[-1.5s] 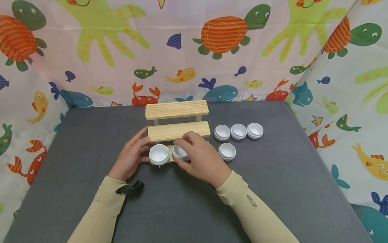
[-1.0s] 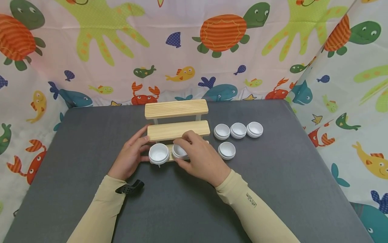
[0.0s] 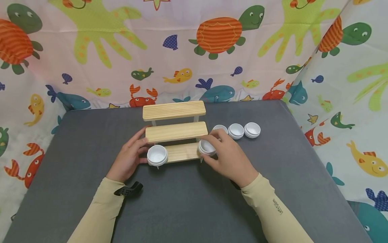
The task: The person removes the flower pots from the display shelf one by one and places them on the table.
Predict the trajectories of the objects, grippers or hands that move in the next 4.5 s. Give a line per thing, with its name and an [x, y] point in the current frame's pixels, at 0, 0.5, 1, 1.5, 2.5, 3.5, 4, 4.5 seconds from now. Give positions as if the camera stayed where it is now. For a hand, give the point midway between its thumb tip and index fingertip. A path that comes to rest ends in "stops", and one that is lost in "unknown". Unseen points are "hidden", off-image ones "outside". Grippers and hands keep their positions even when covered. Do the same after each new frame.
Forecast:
small white flower pot: [207, 147] [232, 145] [243, 147] stops
right hand: [203, 147] [227, 144] [239, 145] [240, 146] [239, 147] [190, 142] [156, 154] [153, 155]

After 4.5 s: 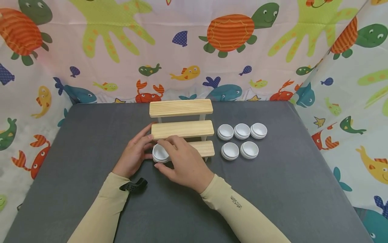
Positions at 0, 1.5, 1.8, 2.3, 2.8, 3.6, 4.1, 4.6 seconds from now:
small white flower pot: [161, 154] [162, 153] [163, 153] [174, 151] [202, 146] [252, 141] [266, 141] [269, 146]
right hand: [159, 153] [162, 151] [162, 152] [174, 150] [201, 145] [251, 139] [264, 139] [268, 143]

